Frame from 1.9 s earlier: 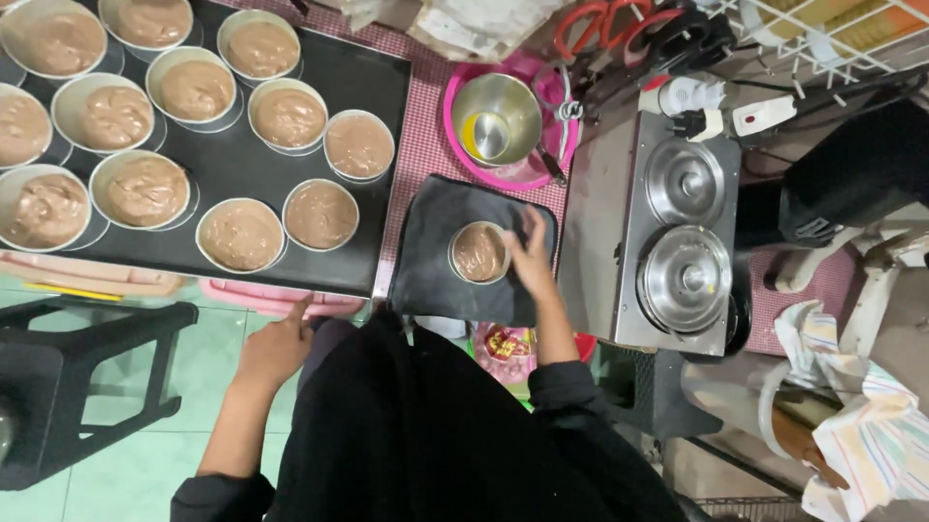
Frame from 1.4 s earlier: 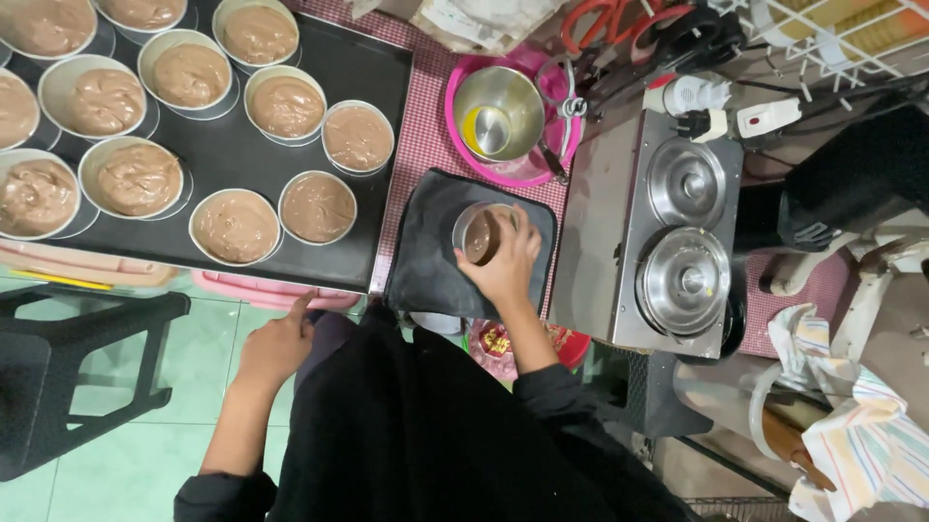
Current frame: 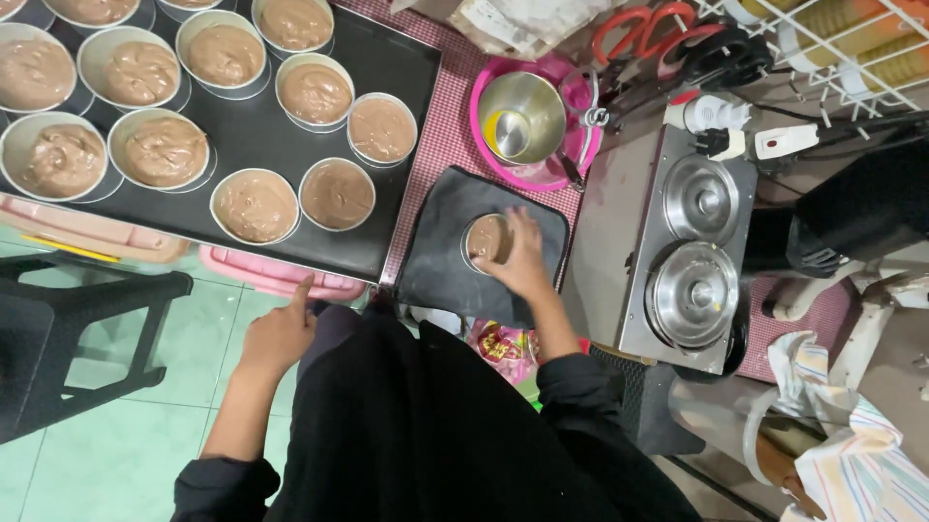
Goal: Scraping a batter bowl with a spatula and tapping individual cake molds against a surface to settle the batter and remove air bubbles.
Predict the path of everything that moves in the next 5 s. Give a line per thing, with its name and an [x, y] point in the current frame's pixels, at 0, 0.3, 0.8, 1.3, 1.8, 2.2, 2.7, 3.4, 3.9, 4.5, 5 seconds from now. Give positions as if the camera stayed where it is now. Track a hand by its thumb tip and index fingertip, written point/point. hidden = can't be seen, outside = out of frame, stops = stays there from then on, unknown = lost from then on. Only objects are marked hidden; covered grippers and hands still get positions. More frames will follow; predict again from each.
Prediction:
round metal cake mold with batter: [489, 242] [497, 237] [491, 250] [495, 249] [499, 241] [513, 236] [336, 144] [261, 125] [265, 136] stops
round metal cake mold with batter: [161, 149] [161, 149] [161, 149] [161, 149] [161, 149] [161, 149] [161, 149] [161, 149] [179, 146] [477, 202] [507, 252]
left hand: [309, 317]/[310, 278] [309, 320]/[309, 283] [307, 324]/[305, 286] [302, 323]/[300, 283] [309, 329]/[305, 292] [294, 332]/[289, 293] [214, 336]/[206, 296] [119, 343]/[111, 298] [109, 339]/[103, 293] [173, 288]/[164, 259] [225, 295]/[209, 278]
right hand: [472, 267]/[510, 210] [467, 252]/[511, 216] [461, 259]/[505, 226] [530, 228]/[564, 209] [470, 251]/[508, 218] [490, 245]/[536, 220] [313, 173]/[344, 104] [211, 188]/[204, 117] [178, 187]/[177, 122] [454, 223]/[511, 187] [477, 258]/[521, 240]

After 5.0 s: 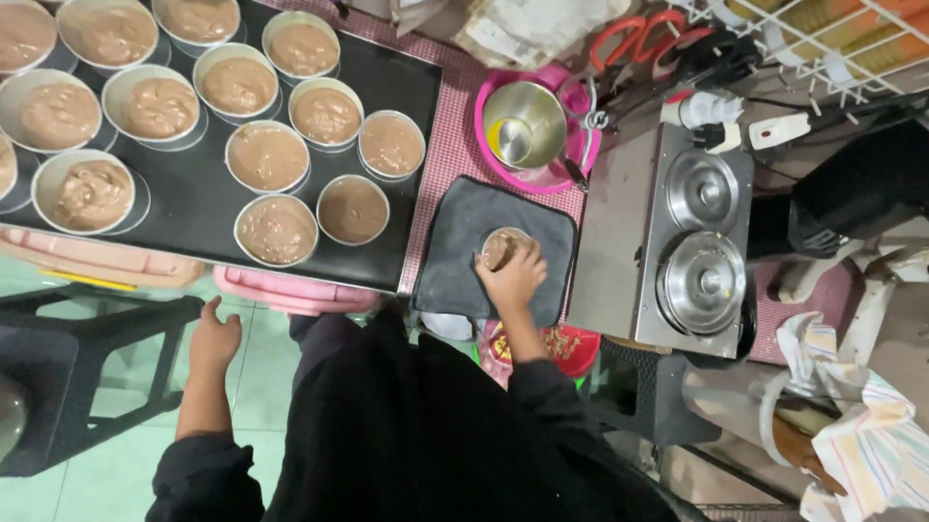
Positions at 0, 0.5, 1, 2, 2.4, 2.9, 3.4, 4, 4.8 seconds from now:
round metal cake mold with batter: [507, 252] [506, 239] [506, 237] [493, 247] [490, 238] [497, 240] [500, 233] [494, 244] [500, 234]
left hand: [234, 313]/[218, 298] [265, 335]/[247, 323] [272, 346]/[258, 336] [271, 347]/[257, 334] [276, 349]/[261, 336] [273, 354]/[257, 340] [270, 358]/[253, 345] [268, 358]/[252, 344] [268, 367]/[251, 353]
right hand: [477, 260]/[519, 240] [479, 251]/[520, 223] [481, 251]/[522, 224] [489, 233]/[531, 201] [463, 256]/[493, 216] [471, 250]/[506, 222] [472, 245]/[512, 213] [522, 217]/[552, 197] [476, 245]/[515, 219]

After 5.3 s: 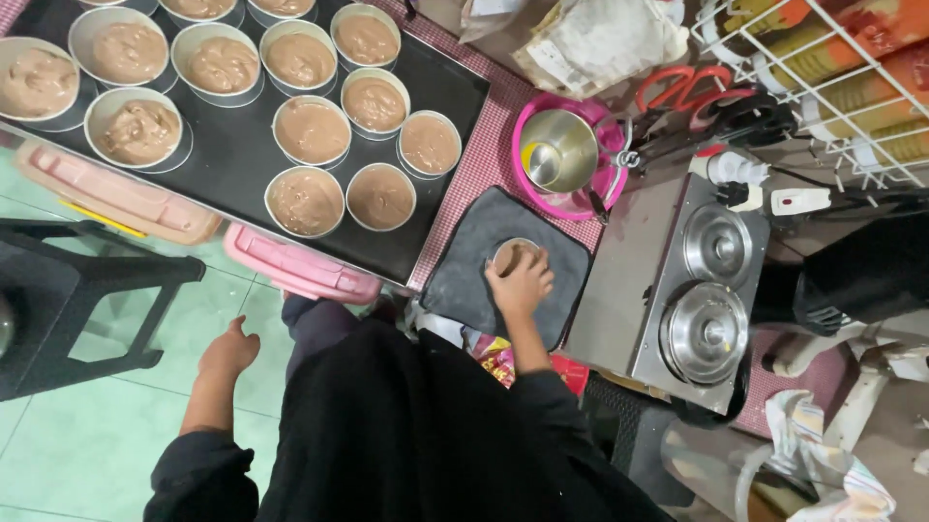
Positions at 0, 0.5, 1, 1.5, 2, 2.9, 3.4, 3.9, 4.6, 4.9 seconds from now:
round metal cake mold with batter: [517, 261] [484, 240] [239, 165] stops
round metal cake mold with batter: [374, 101] [374, 101] [374, 101] [380, 105] [379, 89] [519, 270] [518, 262] stops
left hand: [256, 335]/[242, 317] [234, 338]/[222, 321] [142, 351]/[134, 334] [121, 338]/[115, 322] [146, 335]/[138, 321] [263, 335]/[254, 316] [284, 341]/[274, 323] [326, 315]/[322, 312] [439, 310]/[459, 292] [443, 310]/[463, 295]
right hand: [489, 264]/[527, 252] [462, 253]/[511, 224] [226, 201]/[231, 140] [344, 105]/[393, 74] [357, 98]/[396, 60] [489, 274]/[536, 255] [488, 268]/[529, 246] [485, 264]/[527, 236] [564, 256]/[583, 245] [483, 272]/[520, 236]

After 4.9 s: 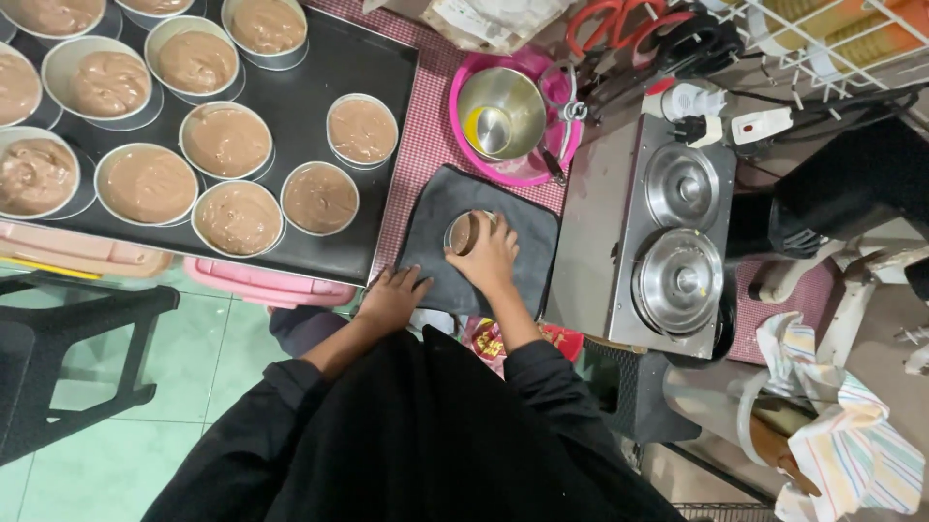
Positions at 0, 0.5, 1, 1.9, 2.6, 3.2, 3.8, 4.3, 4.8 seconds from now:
round metal cake mold with batter: [472, 235] [476, 241] [480, 233] [354, 49] [336, 76] stops
round metal cake mold with batter: [193, 58] [193, 58] [193, 58] [193, 58] [207, 72] [175, 47] [474, 245] stops
left hand: [413, 297]/[431, 278] [419, 300]/[431, 285] [417, 300]/[433, 280] [358, 318]/[364, 299] [297, 333]/[305, 309] [274, 335]/[283, 306] [378, 349]/[391, 327] [399, 337]/[410, 316] [401, 334]/[414, 314]
right hand: [443, 253]/[475, 209] [449, 253]/[483, 223] [453, 249]/[490, 213] [323, 59]/[364, 8] [211, 113]/[199, 41] [188, 96]/[162, 0] [450, 253]/[496, 229] [453, 256]/[497, 223] [440, 257]/[478, 223]

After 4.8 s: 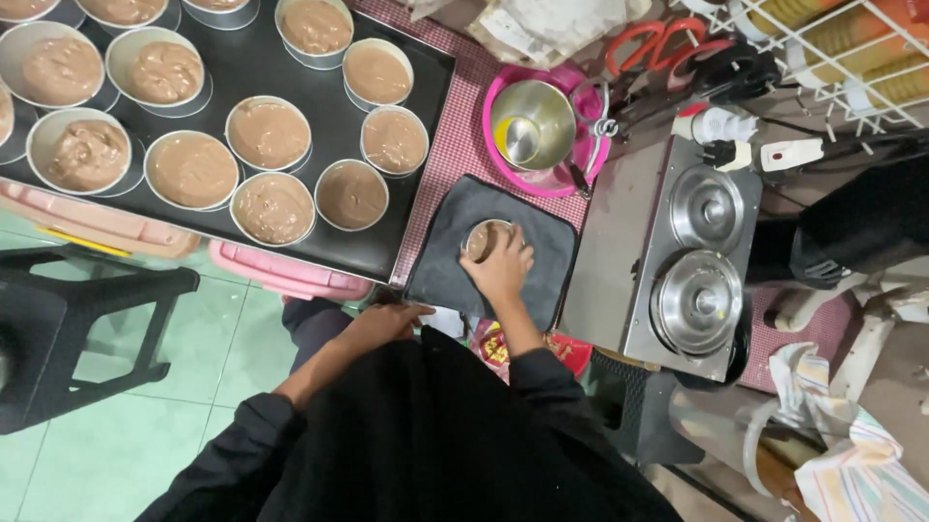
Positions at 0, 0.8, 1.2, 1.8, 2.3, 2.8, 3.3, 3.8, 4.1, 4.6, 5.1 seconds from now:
left hand: [415, 328]/[429, 309] [411, 325]/[431, 305] [414, 326]/[430, 306] [403, 320]/[423, 300] [395, 315]/[413, 295] [397, 318]/[412, 300] [391, 321]/[411, 302] [392, 322]/[410, 300] [381, 322]/[402, 298] [367, 329]/[392, 302] [344, 321]/[371, 293]
right hand: [459, 256]/[500, 225] [475, 278]/[499, 216] [479, 248]/[517, 216] [463, 254]/[495, 226] [455, 242]/[489, 214] [517, 232]/[552, 207] [472, 248]/[511, 212] [478, 245]/[520, 218] [462, 249]/[495, 221] [462, 251]/[498, 226] [466, 264]/[499, 220]

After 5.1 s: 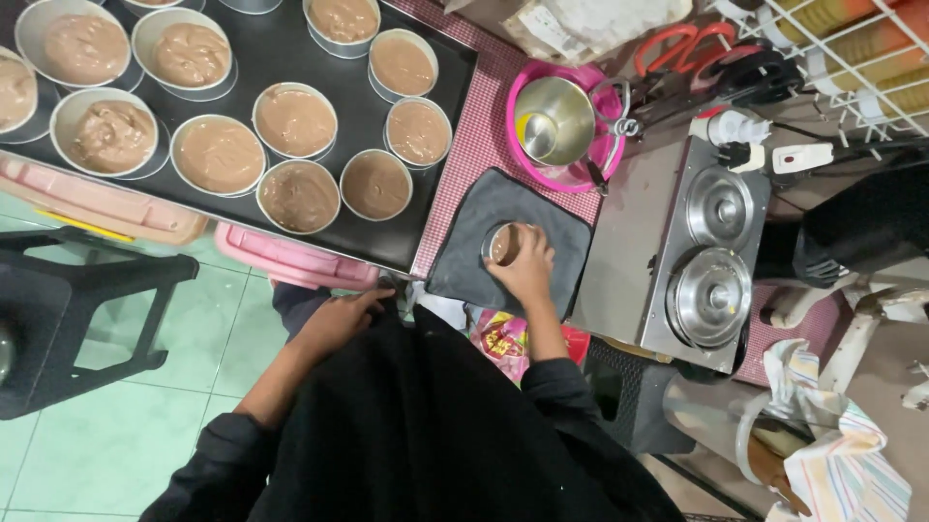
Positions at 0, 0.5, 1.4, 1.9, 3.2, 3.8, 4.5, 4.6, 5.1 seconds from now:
round metal cake mold with batter: [507, 245] [514, 255] [282, 49] stops
round metal cake mold with batter: [184, 52] [184, 52] [184, 52] [194, 59] [519, 247] [516, 243] [500, 241] [507, 237] [501, 246]
left hand: [364, 318]/[391, 291] [300, 309]/[317, 288] [201, 301]/[213, 278] [204, 301]/[220, 274] [384, 337]/[410, 317] [387, 330]/[412, 312] [382, 329]/[406, 311] [378, 328]/[402, 309] [377, 326]/[403, 304]
right hand: [484, 264]/[518, 222] [491, 251]/[539, 242] [276, 97]/[272, 21] [200, 110]/[191, 29] [485, 256]/[527, 232] [484, 256]/[526, 227] [469, 255]/[506, 224] [476, 252]/[521, 218] [496, 289]/[505, 219]

